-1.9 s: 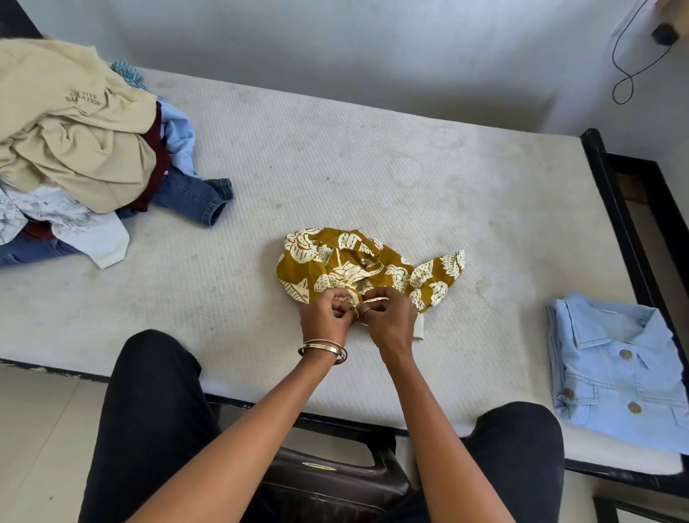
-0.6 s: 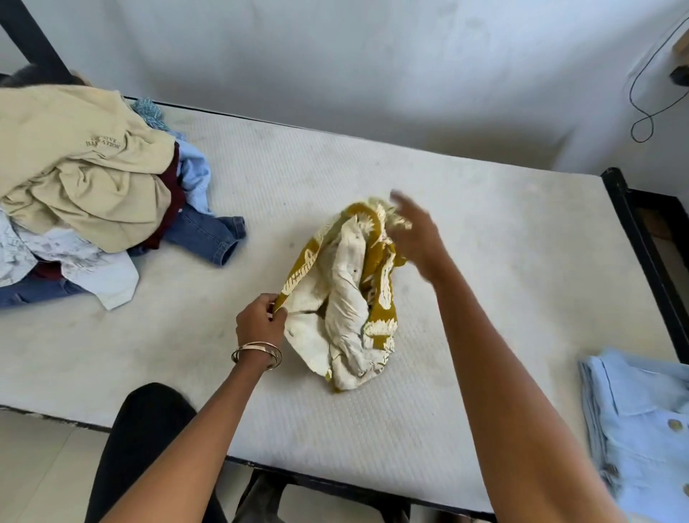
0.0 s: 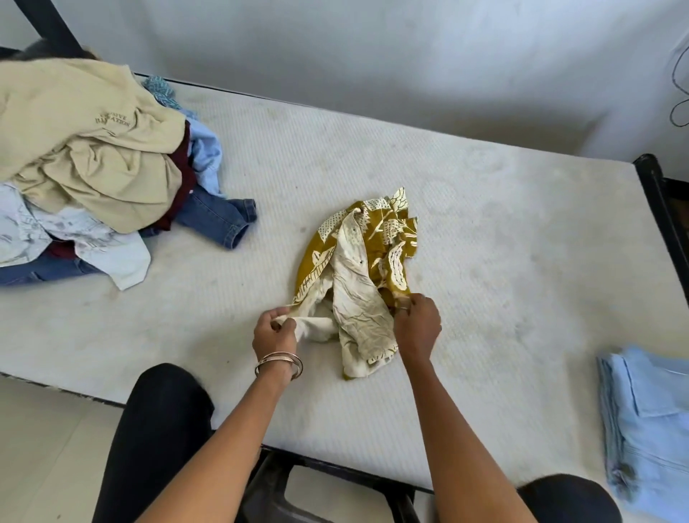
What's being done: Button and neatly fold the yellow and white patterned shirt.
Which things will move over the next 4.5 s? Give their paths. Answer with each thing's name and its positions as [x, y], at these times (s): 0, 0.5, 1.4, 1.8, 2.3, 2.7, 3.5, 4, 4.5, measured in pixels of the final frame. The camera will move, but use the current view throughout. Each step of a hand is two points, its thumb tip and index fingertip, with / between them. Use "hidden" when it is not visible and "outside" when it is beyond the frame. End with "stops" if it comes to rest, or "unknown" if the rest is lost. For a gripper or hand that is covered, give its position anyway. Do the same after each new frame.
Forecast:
yellow and white patterned shirt: [353, 280] [352, 292] [349, 293] [349, 299] [350, 300] [352, 295] [352, 291] [365, 292] [370, 302]
left hand: [292, 324]/[290, 309] [319, 394]/[324, 391] [321, 382]/[320, 357] [310, 384]/[324, 385] [326, 390]/[336, 366] [334, 347]/[330, 339] [318, 313]/[320, 320] [338, 305]/[334, 306] [334, 321]/[330, 323]
right hand: [409, 304]/[407, 301] [373, 399]/[381, 398] [394, 356]/[388, 355] [382, 384]/[365, 376] [350, 370]/[358, 350] [377, 351]/[370, 355] [357, 340]/[365, 327] [420, 315]/[407, 311] [440, 354]/[440, 358]

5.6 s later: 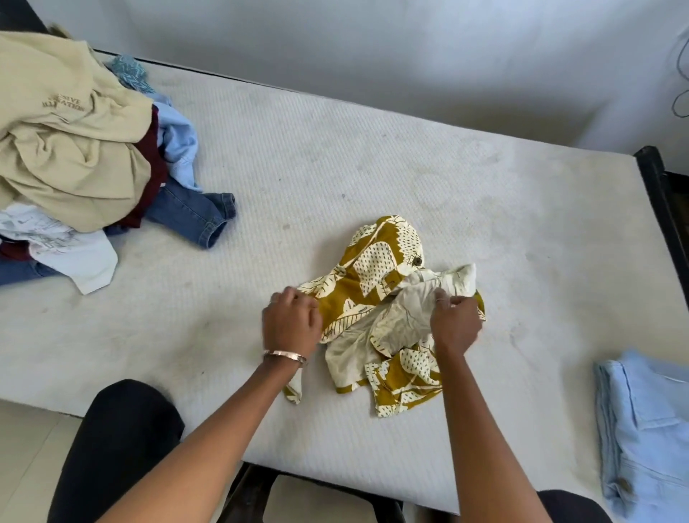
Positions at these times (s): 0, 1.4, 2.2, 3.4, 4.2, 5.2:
yellow and white patterned shirt: [382, 313] [380, 304] [372, 291] [362, 294] [367, 304] [366, 297]
left hand: [313, 310]/[313, 312] [388, 180]/[402, 176] [308, 318]/[303, 314] [348, 352]/[342, 341] [350, 332]/[345, 327] [350, 361]/[337, 309]
right hand: [441, 288]/[456, 300] [446, 257]/[447, 219] [382, 422]/[369, 408] [358, 350]/[355, 345] [384, 356]/[378, 354] [365, 359]/[366, 349]

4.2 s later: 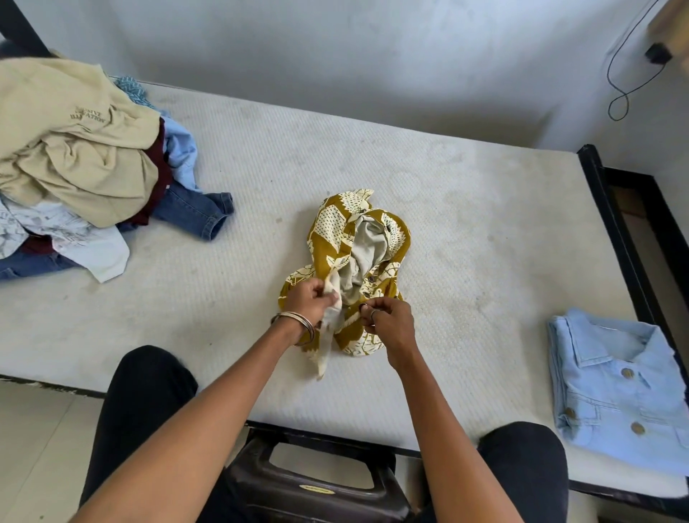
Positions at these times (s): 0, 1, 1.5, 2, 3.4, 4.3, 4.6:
left hand: [338, 296]/[334, 292] [339, 319]/[327, 278] [346, 322]/[331, 293] [342, 319]/[335, 290] [321, 319]/[327, 313] [339, 319]/[333, 325] [343, 318]/[343, 319]
right hand: [367, 314]/[362, 313] [352, 318]/[352, 309] [344, 331]/[347, 315] [352, 326]/[346, 322] [361, 365]/[362, 369] [376, 340]/[372, 330] [364, 322]/[358, 309]

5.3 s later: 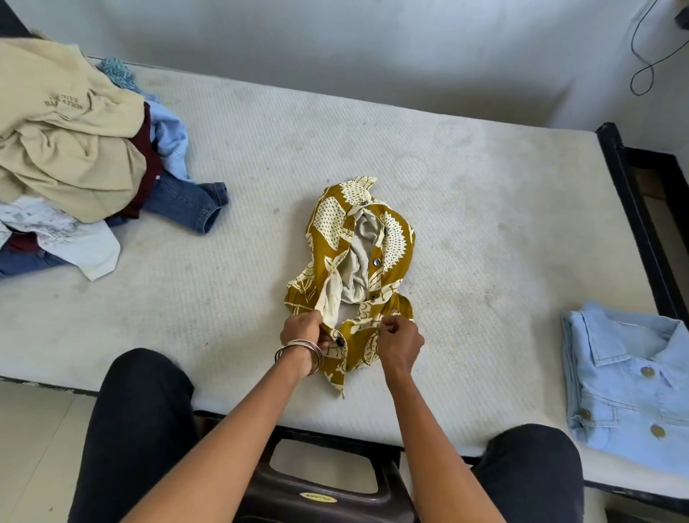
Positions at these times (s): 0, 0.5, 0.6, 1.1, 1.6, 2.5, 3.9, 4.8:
left hand: [318, 319]/[325, 323] [321, 317]/[322, 324] [319, 321]/[320, 324] [324, 317]/[325, 319] [344, 316]/[340, 311] [345, 312]/[341, 308] [340, 309]/[338, 312] [354, 314]/[346, 310]
right hand: [386, 329]/[380, 319] [359, 323]/[357, 302] [361, 323]/[357, 300] [364, 323]/[359, 324] [354, 315]/[352, 308] [356, 310]/[353, 306] [358, 316]/[360, 304] [354, 311]/[354, 304]

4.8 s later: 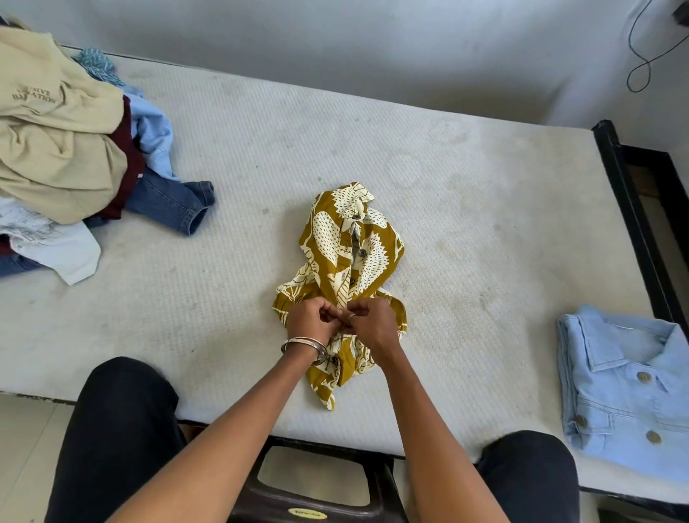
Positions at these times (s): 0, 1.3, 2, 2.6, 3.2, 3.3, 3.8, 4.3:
left hand: [345, 319]/[337, 315] [332, 315]/[333, 317] [327, 313]/[336, 310] [344, 315]/[324, 293] [325, 295]/[320, 295] [324, 295]/[323, 297] [319, 295]/[317, 293] [333, 284]/[327, 283]
right hand: [345, 316]/[346, 309] [347, 320]/[349, 305] [345, 323]/[340, 321] [347, 322]/[344, 327] [354, 304]/[354, 296] [355, 309]/[352, 295] [358, 313]/[355, 297] [351, 298]/[346, 285]

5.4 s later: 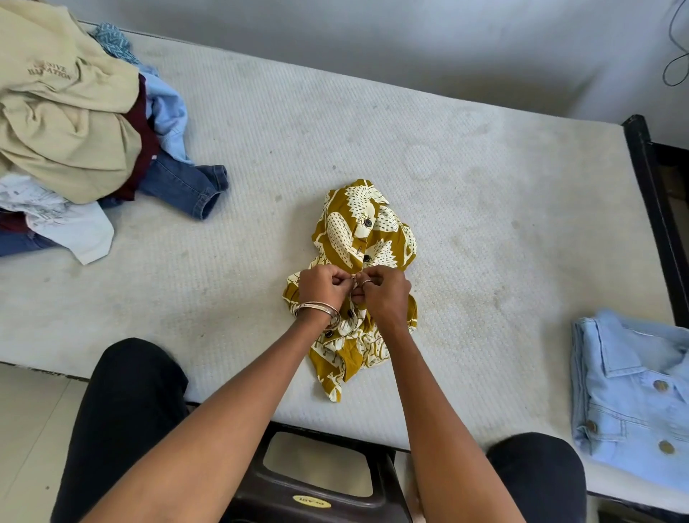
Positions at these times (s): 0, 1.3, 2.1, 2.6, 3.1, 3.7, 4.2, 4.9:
left hand: [353, 278]/[347, 276] [335, 273]/[334, 277] [340, 269]/[336, 273] [343, 272]/[337, 269] [350, 272]/[345, 264] [354, 278]/[347, 277] [351, 271]/[351, 275] [312, 228]/[316, 210]
right hand: [364, 277]/[362, 275] [367, 277]/[358, 261] [381, 292]/[366, 269] [363, 282]/[366, 281] [361, 271]/[361, 271] [355, 266]/[355, 281] [365, 269]/[360, 274] [396, 258]/[394, 261]

